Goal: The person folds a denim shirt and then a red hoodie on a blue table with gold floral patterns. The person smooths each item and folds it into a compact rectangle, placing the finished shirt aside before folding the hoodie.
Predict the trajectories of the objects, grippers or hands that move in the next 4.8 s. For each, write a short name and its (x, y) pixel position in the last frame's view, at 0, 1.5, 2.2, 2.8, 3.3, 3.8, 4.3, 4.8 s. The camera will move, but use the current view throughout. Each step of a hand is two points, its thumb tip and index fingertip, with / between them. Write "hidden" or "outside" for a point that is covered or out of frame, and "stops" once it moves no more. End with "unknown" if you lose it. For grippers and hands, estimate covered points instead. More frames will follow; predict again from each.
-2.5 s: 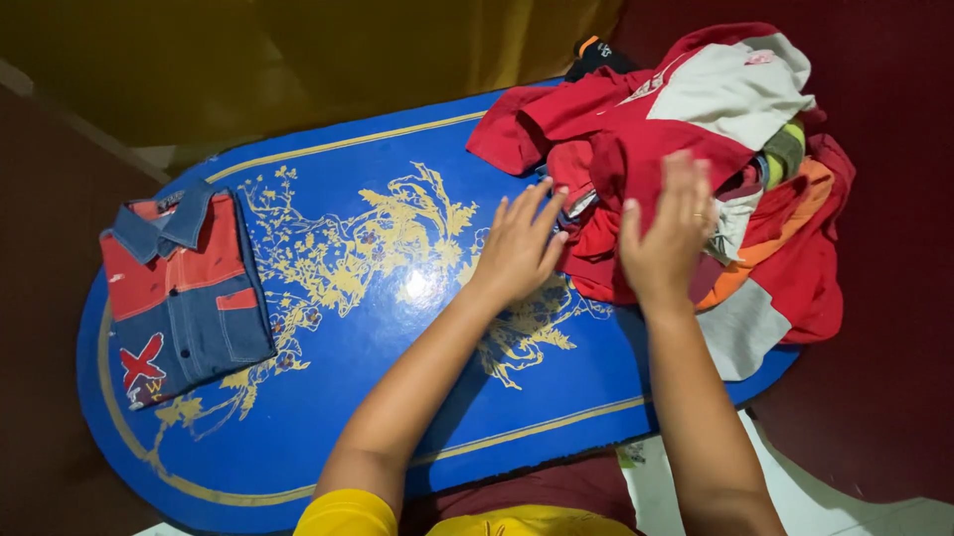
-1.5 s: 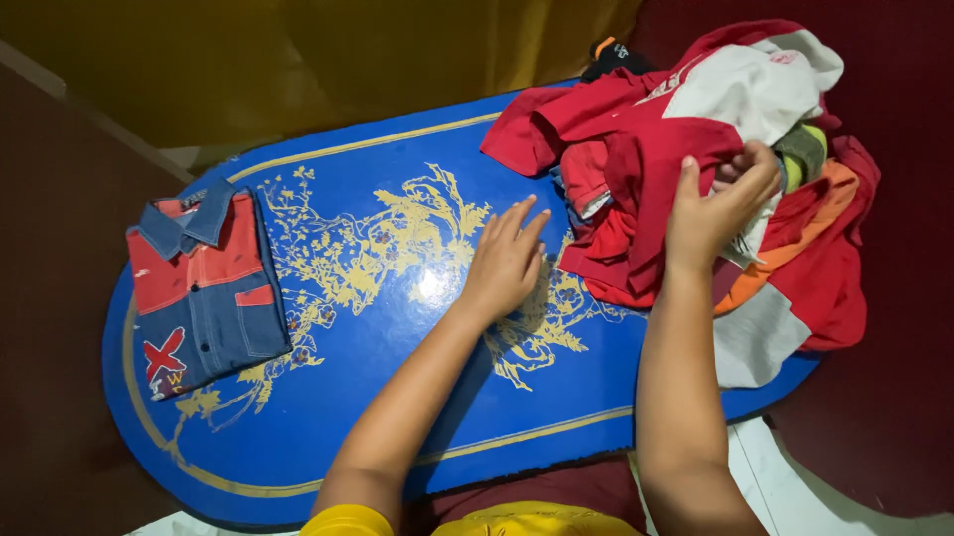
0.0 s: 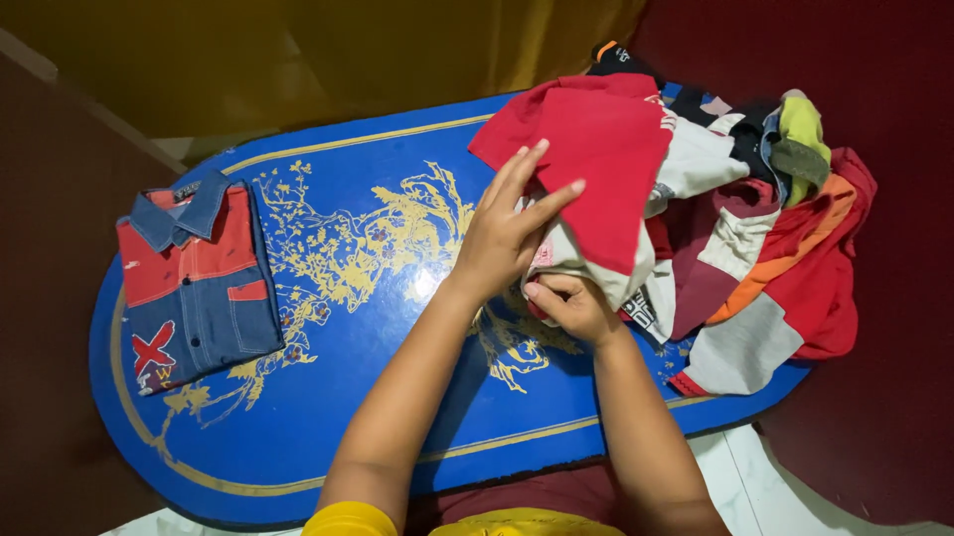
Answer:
red and white hoodie shirt: (593, 164) (498, 217) (489, 257) (487, 259) (482, 260) (474, 255) (472, 254) (437, 251)
bundle of grey, red and blue clothes: (686, 161) (607, 191) (687, 136) (698, 143) (694, 142) (696, 146) (710, 153) (691, 150)
left hand: (555, 207)/(583, 185) (473, 258)/(444, 220) (400, 247)/(405, 238) (394, 249)/(399, 234) (428, 273)/(424, 253) (499, 309)/(458, 252) (456, 326)/(443, 274) (371, 298)/(359, 258)
right hand: (530, 287)/(545, 313) (535, 248)/(544, 205) (719, 145)/(754, 133) (736, 103)/(813, 81) (624, 136)/(647, 112) (557, 214)/(584, 146) (586, 202)/(591, 152) (495, 301)/(477, 285)

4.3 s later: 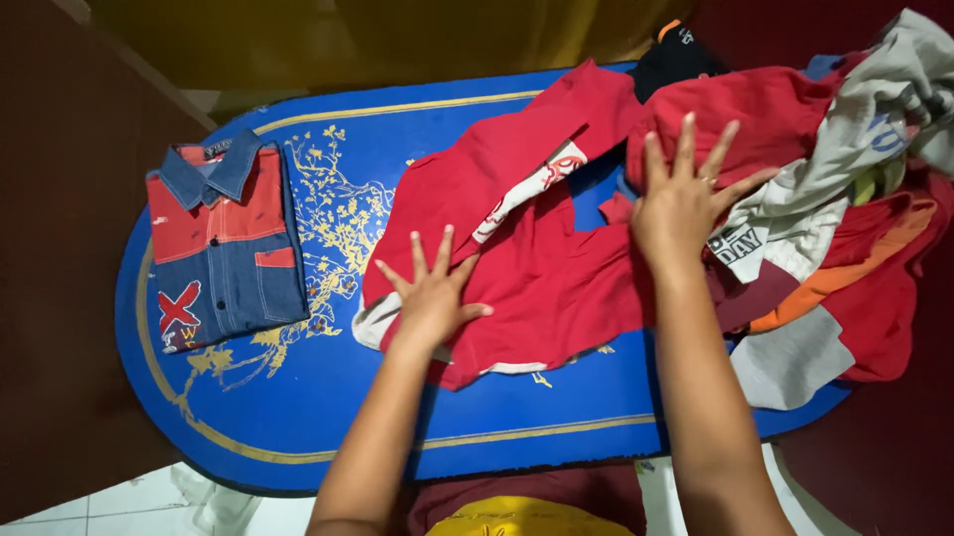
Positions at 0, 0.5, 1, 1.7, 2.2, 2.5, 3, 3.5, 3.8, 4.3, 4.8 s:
red and white hoodie shirt: (507, 238) (471, 232) (449, 249) (446, 251) (445, 261) (441, 282) (441, 291) (446, 293) (453, 285) (445, 296) (447, 298)
left hand: (484, 311)/(474, 256) (399, 275)/(389, 233) (357, 262)/(358, 232) (359, 279)/(342, 234) (418, 328)/(420, 309) (387, 344)/(392, 327) (408, 305)/(394, 287) (428, 335)/(402, 284) (411, 333)/(407, 300) (371, 296)/(316, 241) (370, 304)/(331, 266)
right hand: (633, 192)/(646, 138) (525, 288)/(508, 270) (474, 311)/(460, 291) (541, 220)/(536, 205) (546, 257)/(541, 243) (549, 316)/(549, 302) (547, 278)/(554, 270) (575, 259)/(588, 248) (593, 185)/(590, 179) (560, 293)/(548, 234) (566, 297)/(544, 258)

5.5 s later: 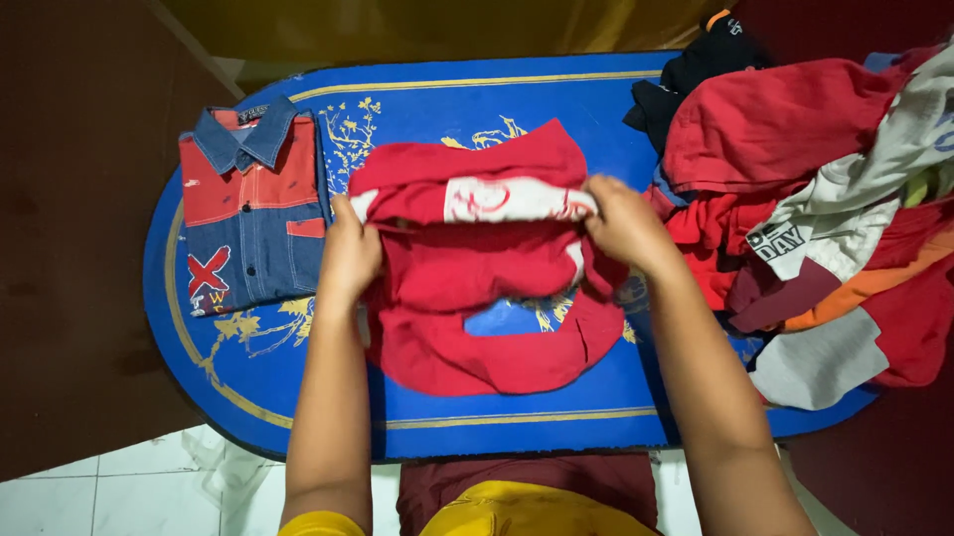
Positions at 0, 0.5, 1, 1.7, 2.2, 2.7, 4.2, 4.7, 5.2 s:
red and white hoodie shirt: (477, 253) (484, 154) (486, 180) (486, 206) (485, 212) (486, 231) (477, 241) stops
left hand: (366, 231)/(352, 207) (373, 192)/(360, 160) (291, 202)/(288, 204) (348, 232)/(339, 216) (389, 300)/(414, 239) (439, 282)/(416, 268) (390, 144)/(346, 128) (361, 190)/(360, 187) (381, 191)/(396, 193)
right hand: (593, 220)/(587, 202) (605, 172)/(607, 152) (660, 213)/(645, 220) (615, 226)/(611, 217) (627, 272)/(615, 234) (618, 246)/(629, 228) (528, 192)/(533, 153) (530, 188)/(531, 191) (531, 186)/(532, 188)

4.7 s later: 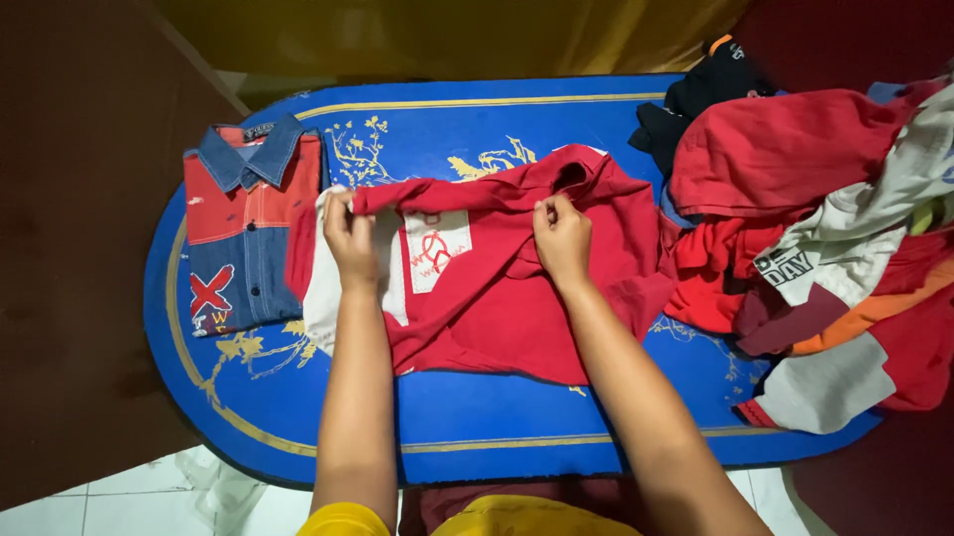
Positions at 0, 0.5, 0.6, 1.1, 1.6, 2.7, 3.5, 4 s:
left hand: (371, 211)/(369, 208) (391, 211)/(405, 213) (397, 206)/(394, 200) (397, 208)/(396, 207) (364, 200)/(365, 196) (368, 212)/(360, 199) (372, 162)/(290, 87) (377, 235)/(369, 232)

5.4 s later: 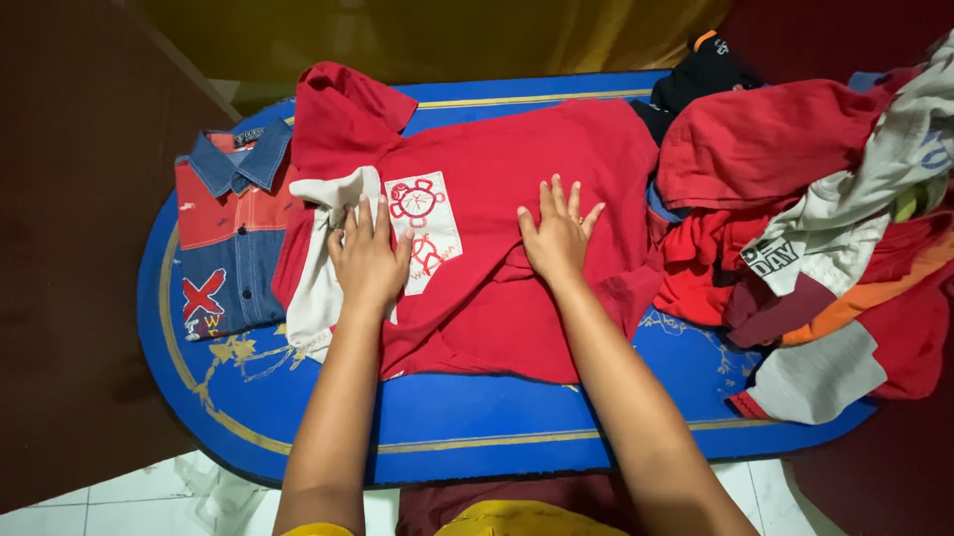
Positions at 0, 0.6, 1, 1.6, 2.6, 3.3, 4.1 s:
red and white hoodie shirt: (477, 238) (479, 236) (491, 227) (492, 234) stops
bundle of grey, red and blue clothes: (808, 167) (808, 167) (841, 165) (849, 155) (864, 157) (836, 167) (836, 167)
left hand: (410, 232)/(384, 201) (478, 250)/(463, 214) (593, 244)/(595, 191) (706, 244)/(745, 177) (723, 254)/(744, 197) (446, 253)/(419, 221) (420, 293)/(396, 266)
right hand: (520, 213)/(543, 185) (538, 223)/(557, 196) (671, 241)/(680, 193) (718, 264)/(732, 206) (731, 258)/(758, 204) (580, 245)/(599, 207) (594, 252)/(633, 225)

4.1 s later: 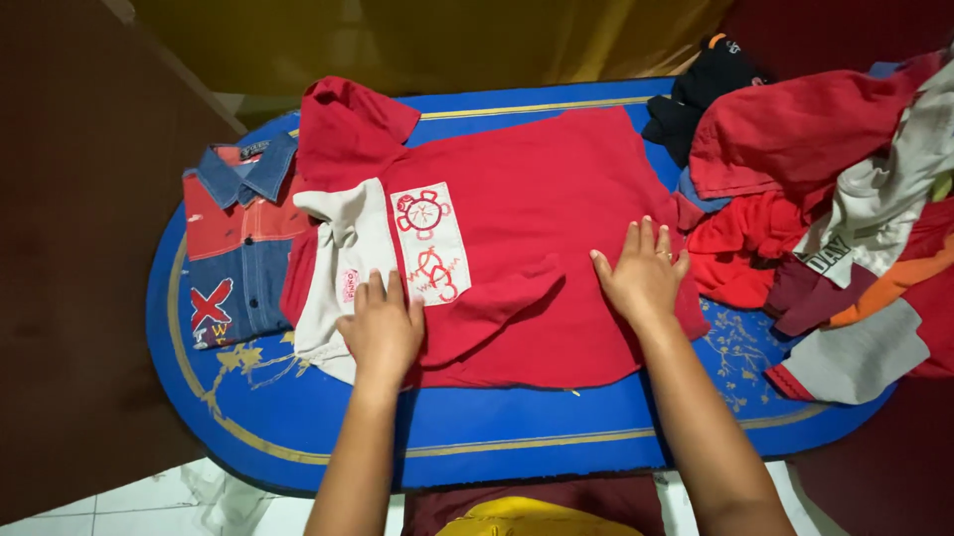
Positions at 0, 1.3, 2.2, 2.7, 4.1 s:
left hand: (422, 301)/(398, 274) (319, 191)/(298, 202) (363, 172)/(322, 135) (442, 213)/(416, 181) (443, 309)/(429, 284)
right hand: (595, 255)/(634, 227) (555, 175)/(571, 152) (586, 154)/(597, 128) (515, 202)/(529, 163) (555, 276)/(571, 235)

